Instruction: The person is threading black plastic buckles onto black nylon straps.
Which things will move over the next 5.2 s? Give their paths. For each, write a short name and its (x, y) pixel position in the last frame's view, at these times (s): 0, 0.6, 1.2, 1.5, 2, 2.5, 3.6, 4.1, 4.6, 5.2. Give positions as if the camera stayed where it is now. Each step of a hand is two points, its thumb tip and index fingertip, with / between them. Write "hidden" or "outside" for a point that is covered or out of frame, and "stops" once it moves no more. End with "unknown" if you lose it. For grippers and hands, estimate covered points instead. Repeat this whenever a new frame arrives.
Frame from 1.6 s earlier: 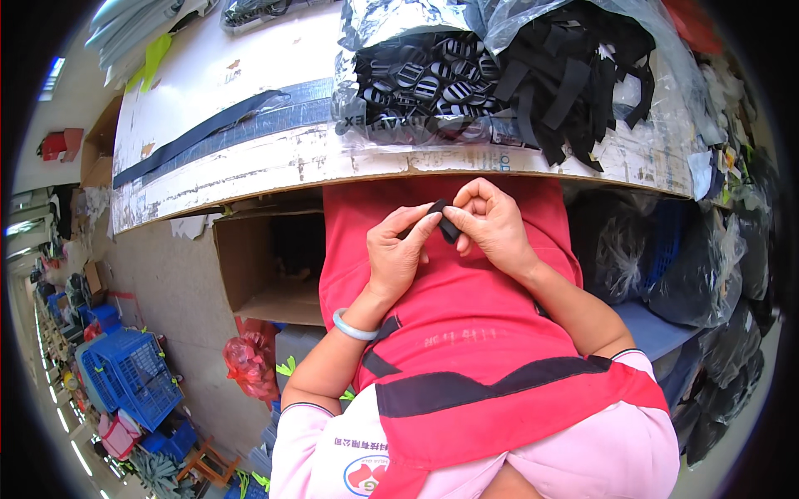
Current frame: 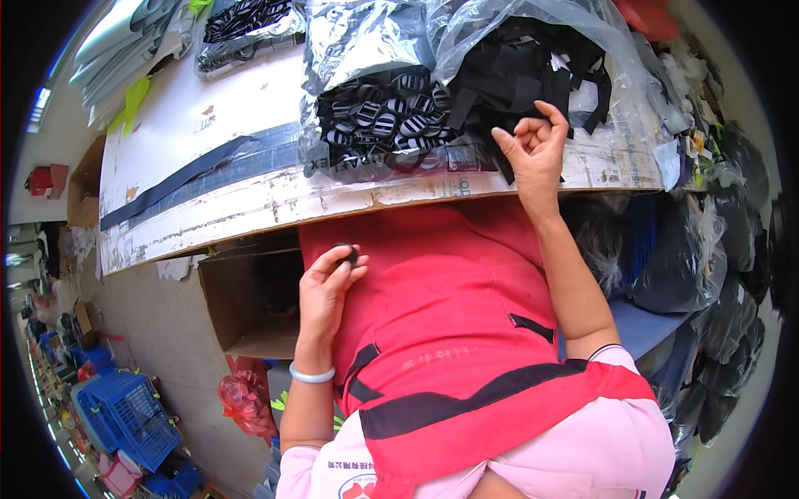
black plastic buckle: (348, 257) (392, 233) (489, 178) (480, 170) (445, 215) (436, 223) (439, 247) (442, 263) (297, 317) (303, 319)
black nylon strap: hidden (502, 153) (528, 133) (591, 182) (471, 256) (443, 221) (436, 256) (441, 256) (307, 304) (303, 304)
left hand: (340, 267)/(341, 251) (390, 246)/(391, 236) (488, 186)/(487, 177) (468, 180)/(466, 170) (436, 229)/(435, 215) (424, 232)/(427, 223) (428, 257)/(433, 243) (430, 270)/(436, 258) (300, 324)/(300, 314) (296, 322)/(297, 306)
right hand: (494, 135)/(530, 104) (510, 151)/(503, 145) (539, 133)/(531, 138) (603, 150)/(597, 149) (464, 224)/(457, 235) (452, 223)/(444, 219) (448, 232)/(451, 228) (450, 239)/(451, 236) (523, 205)/(525, 206) (501, 217)/(515, 210)

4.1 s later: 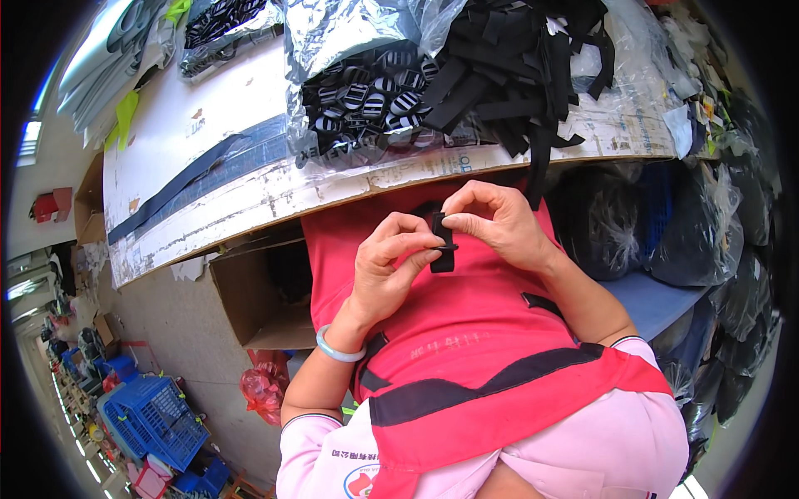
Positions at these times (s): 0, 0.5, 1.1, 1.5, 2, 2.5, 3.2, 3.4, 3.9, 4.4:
black plastic buckle: (443, 247) (300, 314) (309, 313) hidden hidden hidden hidden hidden hidden hidden
black nylon strap: (442, 240) (308, 299) (307, 298) hidden hidden hidden hidden hidden hidden hidden
bunch of black nylon straps: hidden (465, 203) (465, 203) (471, 202) (480, 221) (464, 209) (466, 200) (464, 192) (463, 195) (454, 176)
handful of black plastic buckles: hidden hidden hidden hidden hidden hidden hidden hidden (344, 75) (416, 205)
left hand: (432, 255)/(437, 243) (303, 320)/(302, 310) (302, 317)/(301, 301) (421, 224)/(427, 204) (409, 229)/(408, 227) (456, 220)/(463, 217) (372, 111)/(362, 99) (380, 100)/(353, 73) (365, 69)/(360, 74) (438, 205)/(438, 200)
right hand: (450, 222)/(452, 218) (528, 179)/(530, 180) (505, 194)/(519, 185) (524, 195)/(514, 184) (503, 212)/(489, 204) (451, 226)/(449, 212) (448, 220)/(453, 230) (447, 209)/(455, 224) (443, 210)/(447, 217) (443, 189)/(441, 185)

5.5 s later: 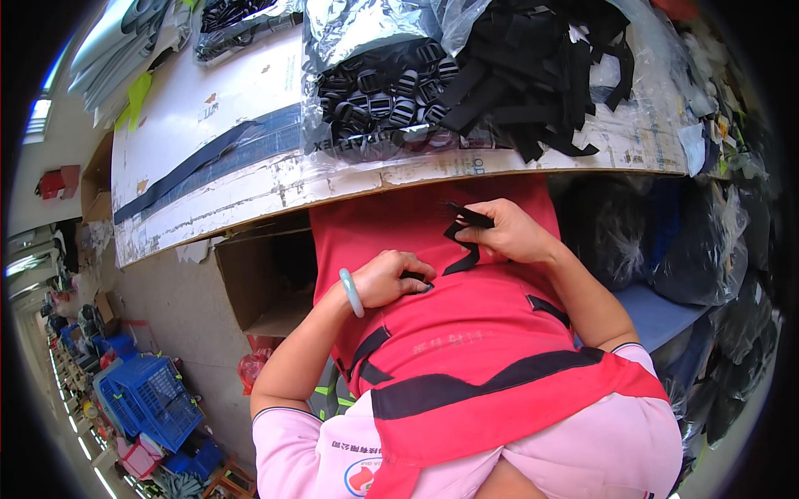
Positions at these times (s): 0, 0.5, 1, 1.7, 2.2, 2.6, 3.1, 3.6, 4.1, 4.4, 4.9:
bunch of black nylon straps: (468, 225) (452, 211) (465, 202) (454, 214) (452, 211) (452, 206) (455, 215) (450, 204) (464, 211) (460, 211) (434, 210)
handful of black plastic buckles: (415, 278) (388, 266) (399, 249) (398, 268) (409, 258) (409, 260) (407, 259) (409, 262) hidden hidden hidden
black plastic buckle: hidden (415, 226) (428, 217) (416, 213) (417, 210) (420, 215) (416, 214) (426, 222) (428, 249) (435, 265) (396, 288)
black nylon strap: (466, 258) (445, 255) (451, 238) (425, 236) (430, 217) (424, 221) (432, 232) (435, 239) (423, 251) (429, 257) (402, 265)
left hand: (425, 286)/(433, 274) (409, 235)/(415, 236) (422, 233)/(420, 219) (406, 221)/(418, 216) (416, 214)/(426, 222) (416, 217)/(423, 214) (415, 221)/(416, 211) (418, 230)/(419, 216) (415, 256)/(421, 247) (423, 270)/(430, 261) (380, 296)/(388, 287)
right hand: (459, 236)/(460, 236) (436, 231)/(439, 236) (442, 209)/(441, 225) (429, 230)/(428, 213) (431, 228)/(435, 215) (437, 229)/(434, 214) (436, 229)/(440, 232) (431, 226)/(438, 231) (443, 227)/(442, 231) (441, 232)/(439, 232) (416, 242)/(420, 236)

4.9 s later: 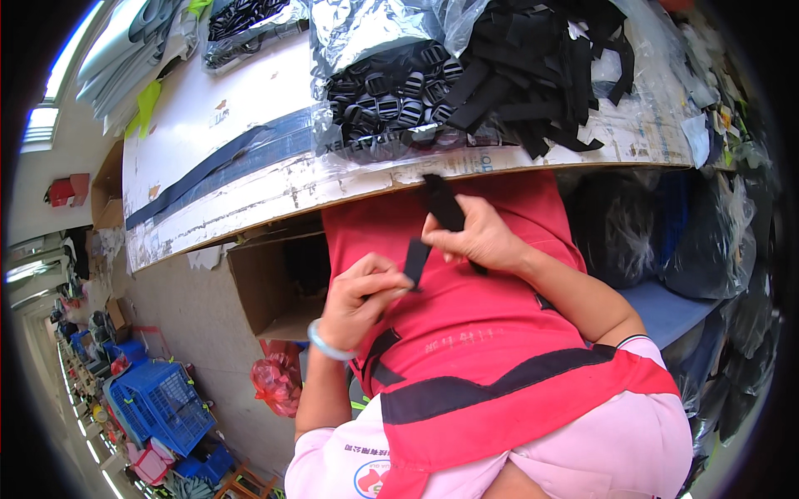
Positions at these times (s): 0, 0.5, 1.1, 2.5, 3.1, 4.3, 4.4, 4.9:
bunch of black nylon straps: (446, 208) (419, 234) (457, 201) (460, 198) (478, 199) (463, 199) (447, 215) (425, 229)
handful of black plastic buckles: hidden (381, 280) (411, 272) hidden (414, 249) (400, 291) (401, 290) (405, 286)
black plastic buckle: hidden hidden (407, 241) (428, 210) (422, 211) (426, 266) (389, 299) hidden
black nylon strap: hidden hidden (468, 243) (449, 243) (435, 218) (428, 244) (396, 277) hidden
left hand: (393, 294)/(401, 285) (389, 248)/(389, 240) (436, 246)/(408, 190) (425, 228)/(423, 213) (415, 210)/(424, 206) (412, 271)/(417, 262) (375, 297)/(379, 287) (401, 276)/(369, 213)
right hand: (428, 240)/(432, 234) (412, 247)/(412, 252) (437, 230)/(436, 227) (437, 204)/(435, 214) (451, 208)/(449, 203) (437, 222)/(439, 219) (429, 230)/(431, 226) (413, 244)/(418, 252)

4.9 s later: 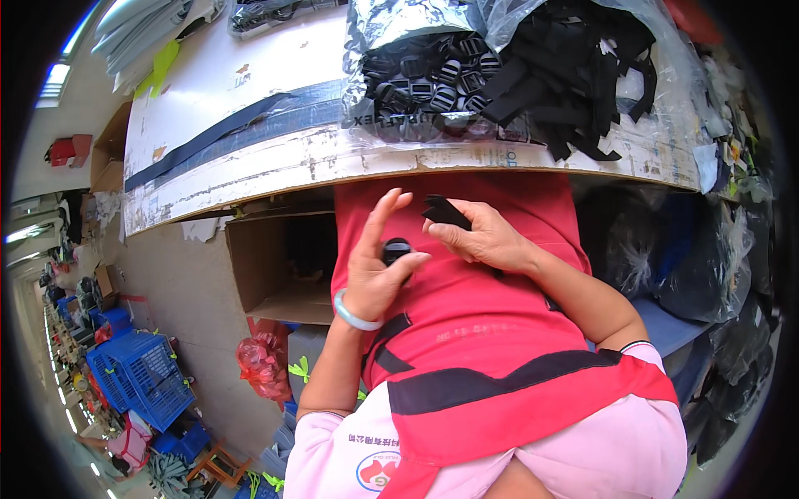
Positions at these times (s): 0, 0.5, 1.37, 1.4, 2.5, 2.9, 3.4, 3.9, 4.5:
bunch of black nylon straps: (447, 215) (464, 199) (485, 194) (490, 191) (485, 191) (483, 192) (488, 207) (486, 204) (499, 197)
handful of black plastic buckles: (420, 271) (422, 268) (412, 248) (412, 249) (411, 227) (425, 240) (433, 243) (430, 243) (423, 272)
black plastic buckle: (397, 251) (426, 217) (428, 200) (429, 202) (440, 199) (441, 199) (448, 204) (444, 204) (451, 245)
black nylon strap: hidden hidden (466, 231) (466, 234) (482, 236) (473, 231) (458, 221) (453, 220) (451, 231)
left hand: (417, 260)/(391, 192) (429, 239)/(426, 211) (425, 214)/(432, 205) (425, 214)/(431, 205) (433, 216)/(432, 206) (429, 204)/(441, 203) (437, 205)/(445, 199) (436, 209)/(438, 197) (439, 249)/(445, 240)
right hand: (435, 228)/(437, 238) (442, 215)/(444, 220) (459, 191)/(453, 201) (466, 183)/(459, 194) (453, 194)/(451, 206) (453, 202)/(448, 199) (462, 209)/(461, 201) (458, 219)/(471, 229) (467, 204)/(467, 213)

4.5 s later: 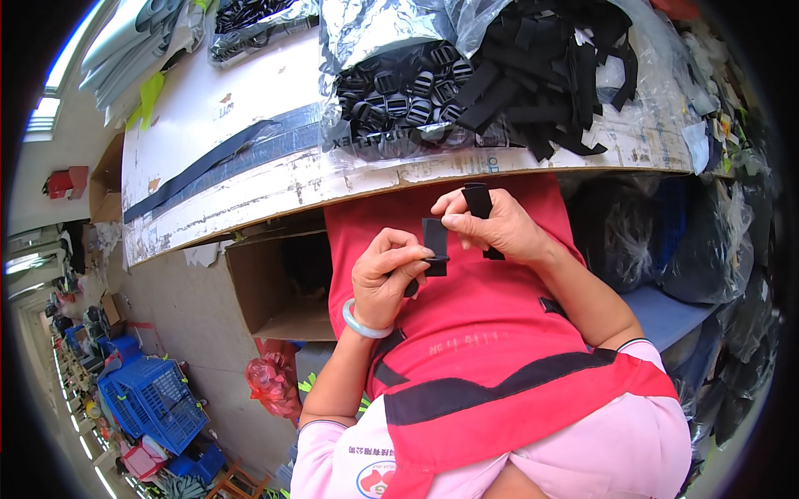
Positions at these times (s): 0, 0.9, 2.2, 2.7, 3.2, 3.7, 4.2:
bunch of black nylon straps: (479, 206) (446, 219) (448, 230) (431, 223) (442, 227) (426, 216) (448, 216)
handful of black plastic buckles: (411, 287) (278, 331) hidden hidden (402, 270) (410, 267) (408, 262)
left hand: (424, 263)/(429, 254) (279, 302)/(279, 291) (415, 240)/(417, 232) (413, 236)/(416, 229) (415, 238)/(416, 230) (417, 232)/(411, 231) (411, 226)/(418, 224)
right hand: (448, 216)/(450, 224) (420, 236)/(417, 231) (431, 215)/(417, 218) (428, 237)/(410, 219) (426, 244)/(422, 230) (424, 222)/(413, 206) (430, 223)/(433, 241)

